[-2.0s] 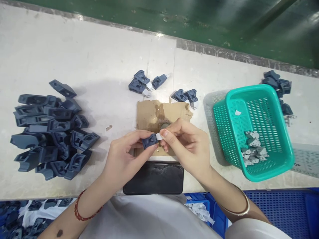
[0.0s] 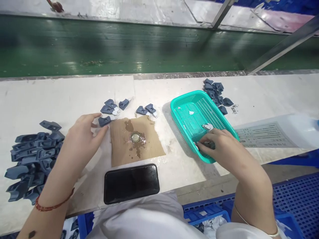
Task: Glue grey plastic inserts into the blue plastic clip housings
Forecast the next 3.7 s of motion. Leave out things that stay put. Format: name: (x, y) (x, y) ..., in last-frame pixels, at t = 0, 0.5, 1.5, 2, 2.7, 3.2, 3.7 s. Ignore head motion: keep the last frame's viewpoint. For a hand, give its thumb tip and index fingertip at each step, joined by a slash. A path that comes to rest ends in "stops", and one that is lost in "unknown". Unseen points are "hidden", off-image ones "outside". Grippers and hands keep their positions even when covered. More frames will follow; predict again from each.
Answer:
blue plastic clip housing: hidden hidden (90, 156) (99, 153) (112, 149) (122, 153) (121, 155)
small grey plastic insert: hidden (199, 132) (132, 136) (133, 136) (129, 140) (126, 144) (123, 148)
left hand: (107, 124)/(100, 115) (76, 174)/(84, 156) (91, 160)/(87, 148) (104, 155)/(92, 153) (115, 151)/(116, 141) (126, 156)/(123, 153) (126, 157)/(122, 153)
right hand: (194, 142)/(200, 148) (198, 127)/(196, 131) (129, 132)/(137, 139) (131, 132)/(138, 138) (132, 137)/(138, 144) (122, 136)/(133, 145) (120, 143)/(130, 150)

